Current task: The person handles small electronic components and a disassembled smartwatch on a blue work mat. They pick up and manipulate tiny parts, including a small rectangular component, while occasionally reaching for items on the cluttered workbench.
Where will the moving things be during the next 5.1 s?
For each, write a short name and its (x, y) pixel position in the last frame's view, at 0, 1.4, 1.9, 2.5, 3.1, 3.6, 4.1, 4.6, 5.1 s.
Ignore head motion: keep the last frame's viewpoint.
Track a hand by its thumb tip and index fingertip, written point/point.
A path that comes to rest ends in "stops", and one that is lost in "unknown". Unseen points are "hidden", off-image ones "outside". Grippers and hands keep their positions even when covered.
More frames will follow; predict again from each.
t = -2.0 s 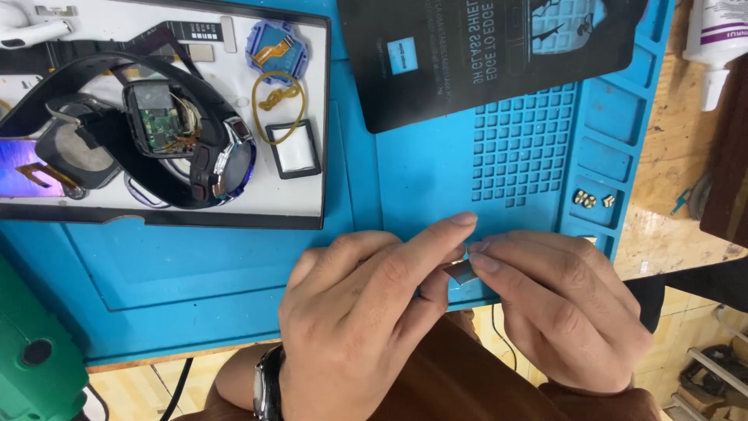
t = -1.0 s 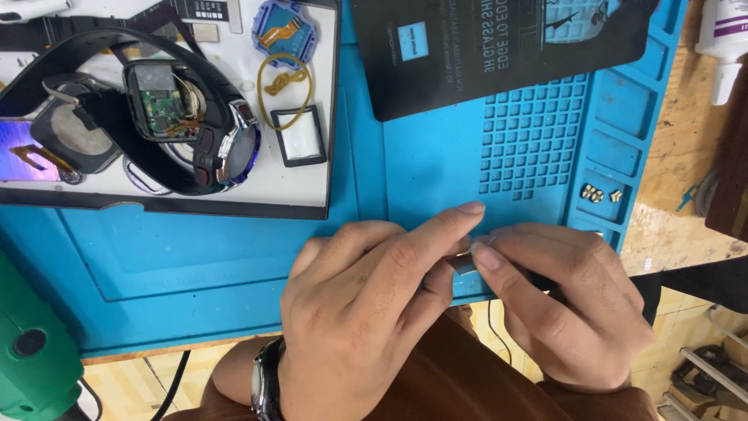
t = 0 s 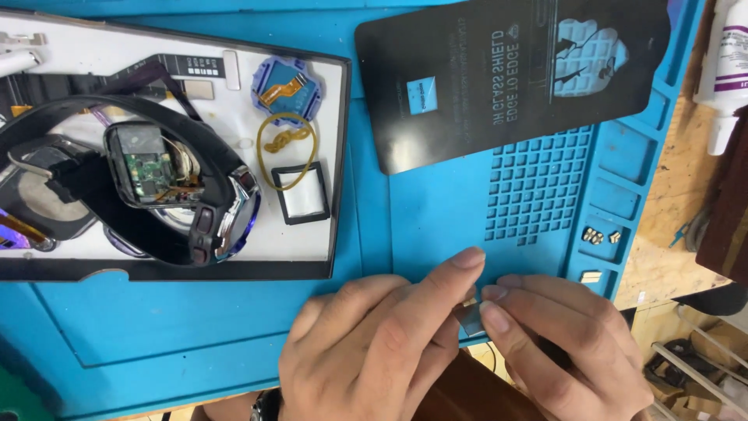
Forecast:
steel razor blade: (471, 319) (490, 317) (486, 311) (498, 328) hidden hidden (506, 321) (507, 319) (509, 325)
left hand: (430, 280)/(463, 254) (475, 315)/(477, 295) (479, 319)/(465, 302) (492, 364)/(514, 358) (461, 326)/(498, 356) (474, 328)/(496, 348) (486, 333)/(498, 350) (489, 335)/(490, 352) (493, 337)/(499, 345)
right hand: (499, 330)/(486, 311) (519, 312)/(502, 315) (520, 306)/(500, 314) (531, 318)/(514, 326) (528, 298)/(509, 316) (530, 306)/(515, 317) (532, 307)/(518, 318) (539, 308)/(520, 318) (536, 317)/(521, 322)

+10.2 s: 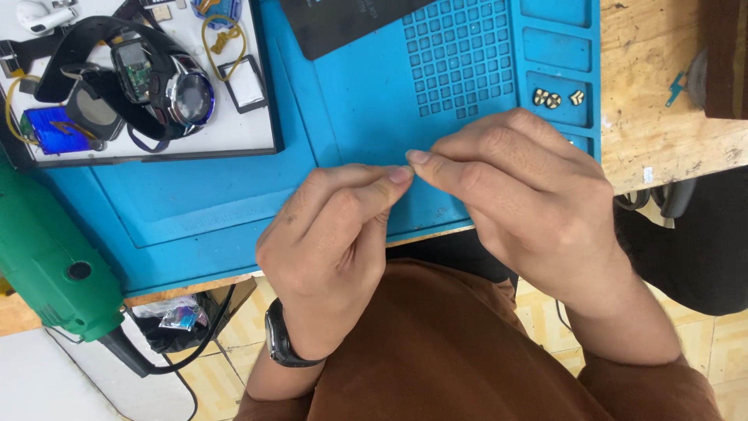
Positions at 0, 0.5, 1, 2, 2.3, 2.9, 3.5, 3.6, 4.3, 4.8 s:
left hand: (383, 173)/(408, 184) (389, 172)/(413, 188) (388, 174)/(408, 191) (369, 181)/(401, 191) (368, 182)/(401, 195) (365, 182)/(406, 191) (373, 194)/(402, 195) (379, 195)/(400, 196) (367, 189)/(397, 198) (369, 181)/(403, 195)
right hand: (438, 158)/(416, 159) (441, 164)/(422, 163) (440, 158)/(420, 163) (432, 164)/(412, 169) (433, 167)/(415, 167) (436, 161)/(416, 166) (443, 156)/(410, 170) (438, 163)/(410, 170) (429, 172)/(408, 174) (443, 160)/(415, 166)

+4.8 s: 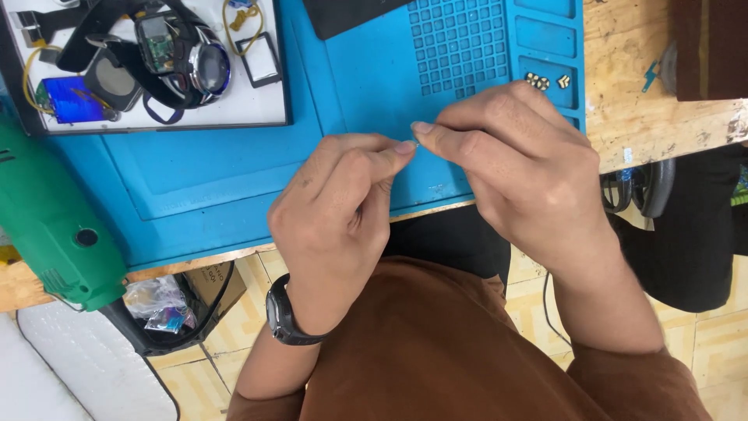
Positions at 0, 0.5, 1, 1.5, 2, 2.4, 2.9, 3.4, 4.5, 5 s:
steel razor blade: hidden (420, 133) (411, 143) (407, 143) (411, 152) (419, 148) hidden hidden hidden hidden
small gold rectangular component: hidden (414, 141) (418, 161) (422, 172) (408, 148) hidden hidden hidden hidden hidden
left hand: (377, 147)/(409, 157) (389, 144)/(414, 135) (395, 185)/(388, 183) (406, 188)/(380, 204) (382, 167)/(383, 128) (374, 133)/(379, 108) (397, 116)/(404, 103) (394, 138)/(416, 149) (411, 140)/(416, 167) (418, 138)/(423, 165)
right hand: (446, 126)/(420, 132) (440, 128)/(421, 124) (432, 159)/(421, 143) (429, 165)/(418, 142) (434, 160)/(423, 146) (430, 160)/(425, 151) (430, 129)/(425, 127) (436, 124)/(430, 135) (454, 116)/(433, 131) (454, 115)/(441, 138)

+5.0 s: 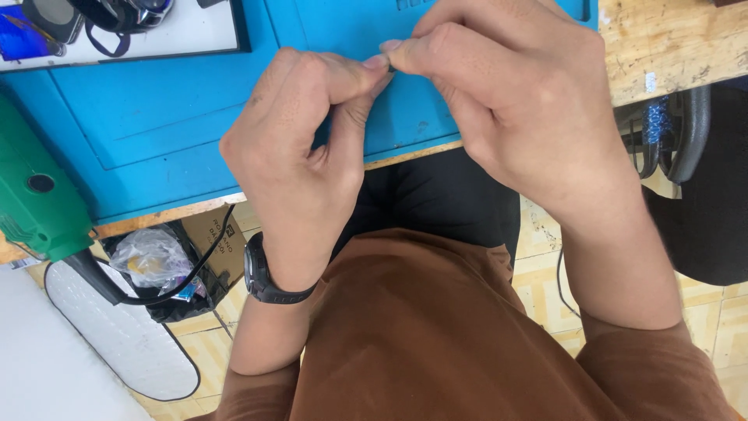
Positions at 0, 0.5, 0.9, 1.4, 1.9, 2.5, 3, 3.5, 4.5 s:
steel razor blade: hidden (393, 73) (401, 93) (412, 120) (426, 122) (425, 121) (430, 85) outside outside
small gold rectangular component: hidden hidden hidden (397, 82) (399, 83) (401, 84) (391, 46) stops
thin gold strip: hidden hidden hidden hidden hidden (345, 26) (333, 68) (320, 111) (342, 114)
left hand: (372, 62)/(378, 95) (362, 70)/(373, 93) (357, 61)/(372, 72) (364, 72)/(341, 17) (335, 37)/outside (355, 55)/(333, 21) (342, 64)/(336, 44) (298, 127)/(302, 123) (317, 129)/(306, 135)
right hand: (419, 33)/(404, 63) (417, 41)/(393, 56) (399, 43)/(391, 47) (403, 49)/(393, 63) (392, 45)/(386, 62) (408, 43)/(396, 46) (413, 31)/(401, 31) outside (393, 65)/(384, 33)

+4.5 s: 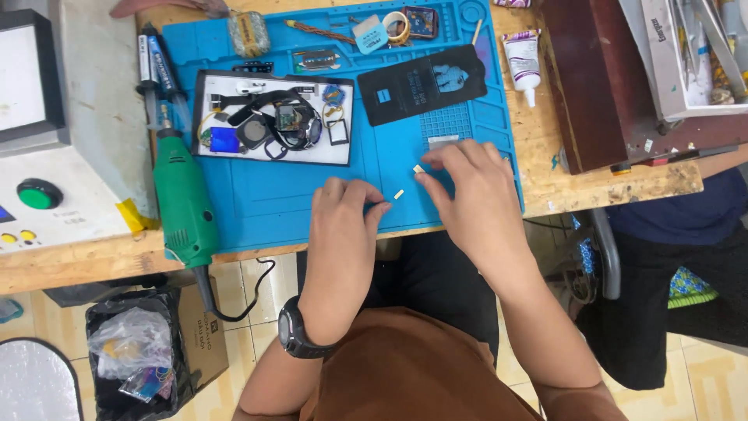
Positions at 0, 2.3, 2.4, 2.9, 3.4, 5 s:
small gold rectangular component: (417, 170) (420, 166) (417, 170) (409, 180) (412, 180) (418, 190)
left hand: (384, 200)/(378, 202) outside/(112, 418) outside outside/(94, 414) (72, 398)/(84, 405) (307, 291)/(302, 278)
right hand: (425, 175)/(425, 161) (418, 175)/(430, 176) (417, 179)/(426, 182) (409, 190)/(415, 188) (413, 189)/(418, 187) (424, 192)/(424, 191)

